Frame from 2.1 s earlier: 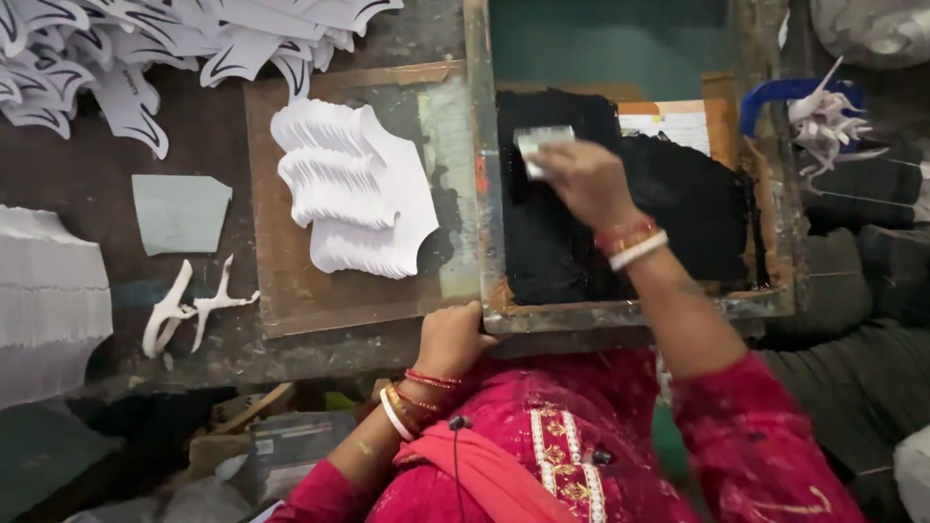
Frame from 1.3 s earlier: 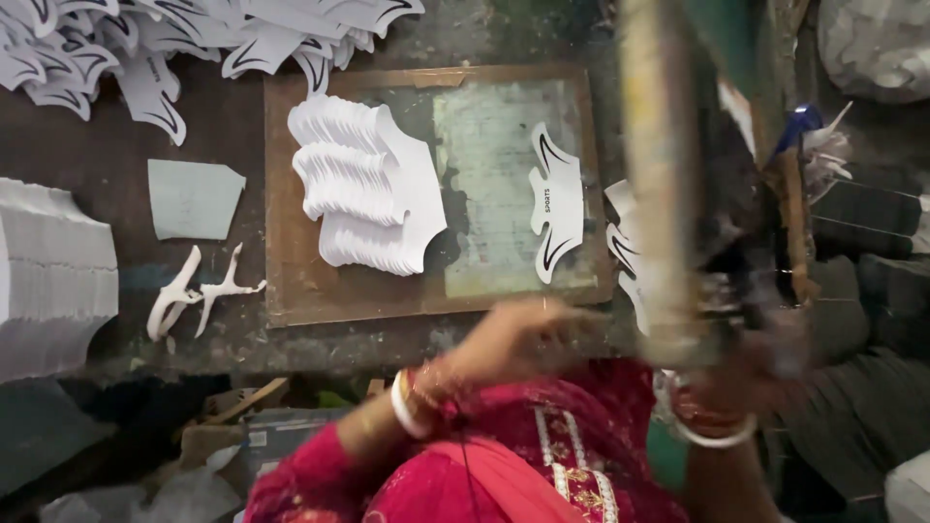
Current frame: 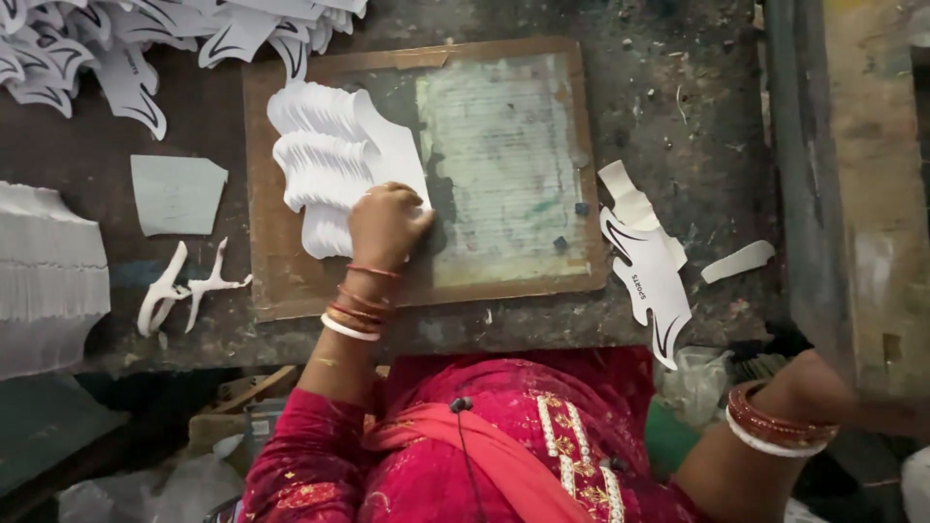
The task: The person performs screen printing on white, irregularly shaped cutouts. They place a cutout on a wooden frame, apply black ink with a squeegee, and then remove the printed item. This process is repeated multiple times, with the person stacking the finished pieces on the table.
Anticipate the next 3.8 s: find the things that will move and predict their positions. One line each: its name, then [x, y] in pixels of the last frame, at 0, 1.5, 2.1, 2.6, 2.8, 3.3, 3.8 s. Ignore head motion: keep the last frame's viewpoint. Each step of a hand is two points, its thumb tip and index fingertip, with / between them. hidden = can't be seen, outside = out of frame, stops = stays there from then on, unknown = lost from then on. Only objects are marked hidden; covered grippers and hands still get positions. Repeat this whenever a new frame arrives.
wooden screen printing frame: [857, 189] [674, 154] [643, 156] [686, 152] [786, 160] [864, 181] [882, 192]
small flat squeegee: hidden [622, 268] [556, 206] [740, 284] hidden hidden hidden
white shaped cutout: [398, 167] hidden hidden [563, 187] [563, 187] hidden hidden
white shaped cutout: hidden hidden hidden hidden hidden [417, 180] [551, 122]
left hand: [428, 210]/[417, 200] [544, 317]/[557, 314] [500, 338]/[478, 330] [568, 365]/[583, 327] [535, 201]/[531, 194] [428, 172]/[413, 149] [571, 190]/[576, 168]
right hand: [867, 321]/[922, 336] [647, 301]/[637, 281] [563, 230]/[543, 217] [696, 303]/[714, 302] [854, 345]/[887, 326] [873, 338]/[924, 345] [893, 309]/outside

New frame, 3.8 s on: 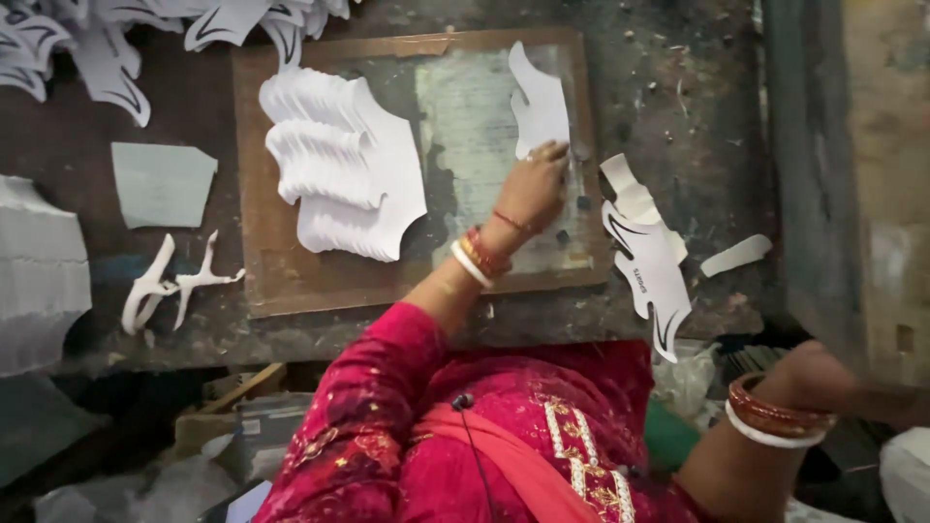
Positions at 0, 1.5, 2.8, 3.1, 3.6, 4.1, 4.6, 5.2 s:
wooden screen printing frame: [865, 189] [838, 178] [640, 156] [634, 161] [641, 157] [634, 165] [773, 199] [853, 217]
small flat squeegee: hidden hidden [632, 241] [556, 273] [548, 133] [613, 282] hidden hidden
white shaped cutout: [542, 116] [559, 155] hidden hidden hidden hidden [554, 195] hidden
left hand: [561, 185]/[566, 163] [565, 219]/[579, 212] [506, 317]/[495, 296] [501, 328]/[477, 315] [504, 337]/[475, 321] [504, 340]/[478, 326] [522, 183]/[517, 178] [445, 262]/[447, 238]
right hand: [873, 305]/[926, 331] outside [640, 262]/[639, 247] [570, 266]/[568, 251] [545, 141]/[538, 127] [621, 302]/[618, 282] [864, 377]/[881, 351] [843, 393]/[897, 417]

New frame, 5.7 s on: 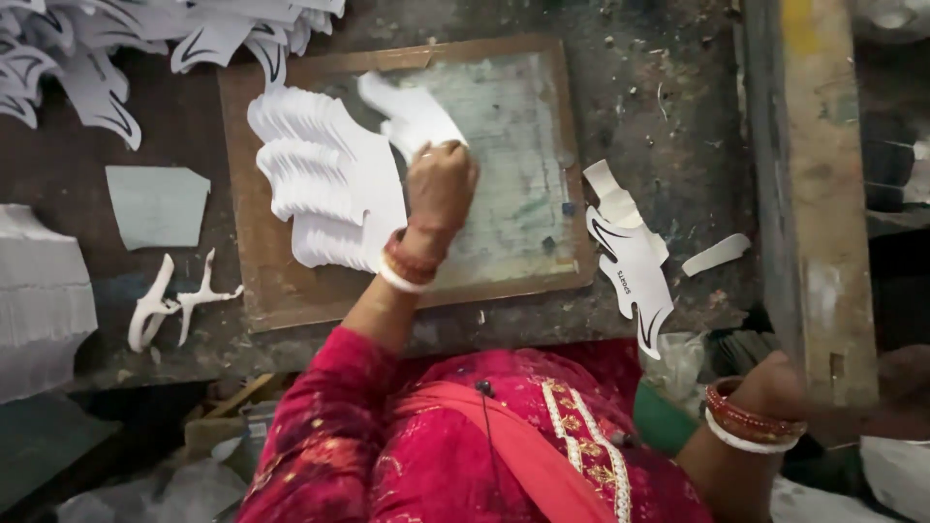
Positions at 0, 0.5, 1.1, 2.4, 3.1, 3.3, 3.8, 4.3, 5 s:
wooden screen printing frame: [814, 196] [810, 207] [733, 196] [676, 156] [809, 181] [806, 180] [797, 184] [635, 142] [615, 143]
small flat squeegee: hidden hidden hidden hidden hidden hidden hidden [607, 275] [531, 245]
white shaped cutout: [424, 128] [531, 138] [534, 181] [534, 181] hidden hidden hidden hidden hidden
white shaped cutout: [413, 123] [421, 145] [421, 145] [421, 145] [427, 139] [508, 123] [530, 161] hidden hidden
left hand: [479, 169]/[476, 170] [540, 205]/[553, 187] [553, 304]/[571, 286] [542, 322]/[551, 297] [462, 172]/[454, 155] [528, 184]/[531, 168] [545, 227]/[556, 208] [512, 309]/[522, 306] [482, 338]/[459, 324]
right hand: [832, 319]/[906, 348] [864, 339]/outside [814, 321]/[831, 312] [686, 305]/[696, 289] [832, 333]/[883, 337] [837, 336]/[890, 341] [844, 319]/[899, 328] [626, 288]/[625, 274] [545, 263]/[521, 250]

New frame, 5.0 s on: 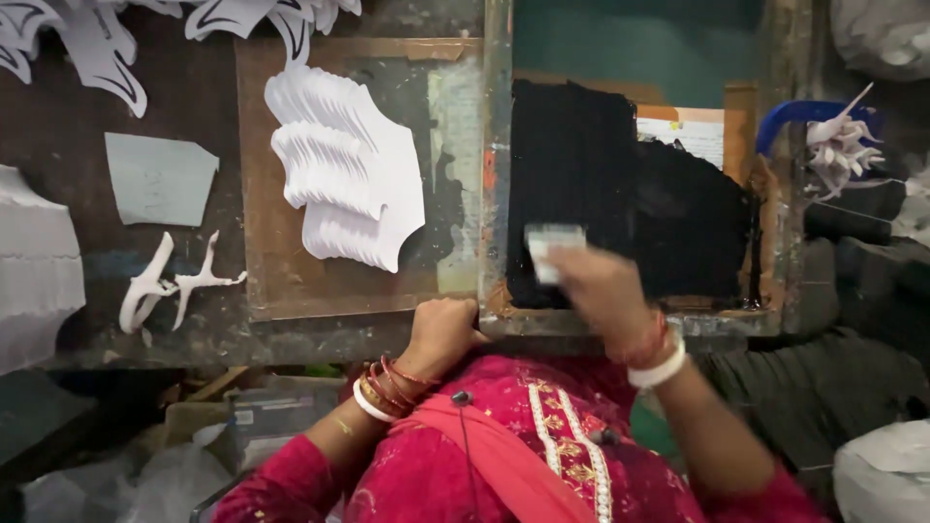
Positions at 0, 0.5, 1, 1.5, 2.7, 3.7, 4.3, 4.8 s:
wooden screen printing frame: [647, 153] [726, 181] [825, 198] [846, 210] [855, 223] [646, 155] [647, 156] [725, 176]
small flat squeegee: [555, 250] hidden hidden hidden hidden [567, 275] [558, 270] hidden
white shaped cutout: hidden [563, 189] [539, 165] hidden hidden hidden hidden hidden
white shaped cutout: hidden hidden hidden [505, 216] [563, 167] hidden hidden [558, 186]
left hand: [493, 338]/[470, 322] [552, 347]/[570, 324] [490, 132]/[490, 124] [500, 284]/[518, 258] [567, 236]/[583, 224] [500, 329]/[473, 313] [503, 336]/[475, 319] [524, 249]/[525, 240]
right hand: [567, 269]/[544, 254] [719, 333]/[753, 331] [851, 357]/[911, 385] [829, 360]/[886, 414] [875, 367]/outside [573, 279]/[568, 258] [572, 287]/[550, 269] [764, 351]/[797, 336]

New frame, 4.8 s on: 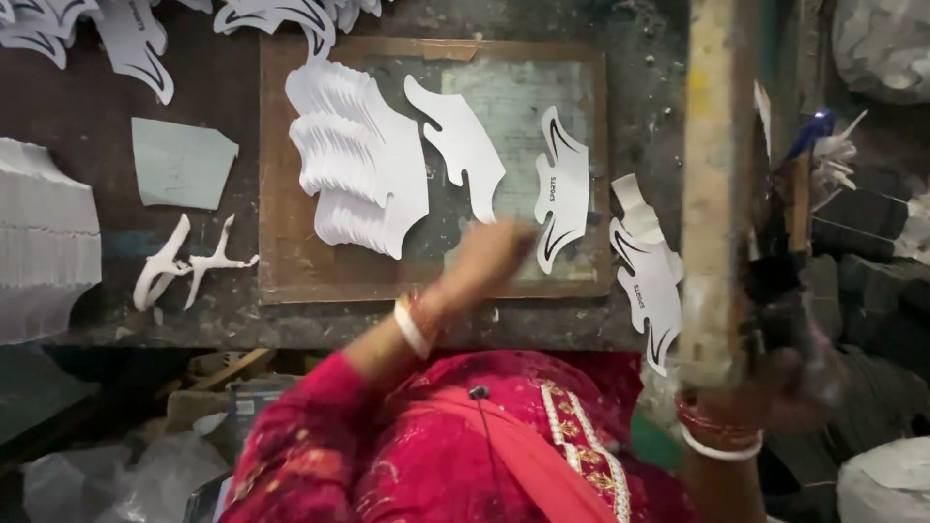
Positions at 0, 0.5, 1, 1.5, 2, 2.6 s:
wooden screen printing frame: [729, 182] [806, 207] [831, 201] [810, 220] [690, 170] [650, 169]
small flat squeegee: hidden hidden hidden hidden [649, 298] [567, 152]
white shaped cutout: [464, 144] [464, 144] [576, 134] [578, 173] [556, 179] hidden
left hand: [530, 250]/[531, 242] [497, 134]/[499, 126] [578, 205]/[594, 188] [577, 251]/[589, 232] [548, 326]/[560, 322] [498, 339]/[479, 322]
right hand: [765, 355]/[798, 341] [820, 353]/[890, 373] [802, 369]/[855, 393] [871, 372]/[890, 397] [651, 317]/[660, 301] [568, 162]/[556, 146]

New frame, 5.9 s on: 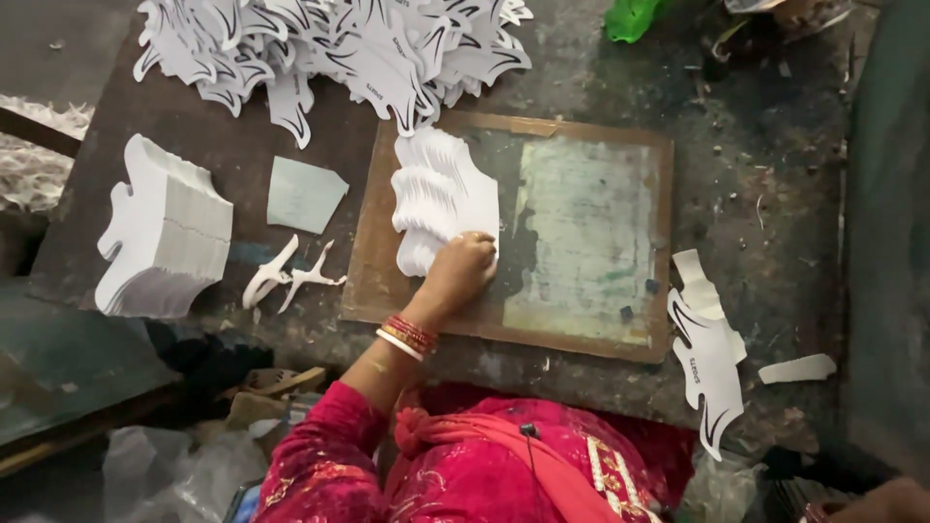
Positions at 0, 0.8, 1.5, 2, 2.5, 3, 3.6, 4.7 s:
wooden screen printing frame: hidden hidden [925, 349] [889, 328] [708, 242] [717, 253] [651, 241] [651, 241]
small flat squeegee: hidden hidden hidden hidden [671, 350] [718, 377] [687, 375] [687, 375]
white shaped cutout: [478, 203] [626, 245] [625, 249] [631, 257] hidden hidden hidden hidden
tall stack of white cutouts: [163, 230] [163, 230] [163, 230] [163, 230] [163, 230] [163, 230] [163, 230] [253, 252]
left hand: [494, 260]/[492, 255] [620, 310]/[639, 294] [622, 308]/[637, 298] [625, 346]/[641, 336] [556, 393]/[528, 369] [541, 377]/[519, 363] [51, 221]/[63, 229] [212, 243]/[238, 237]

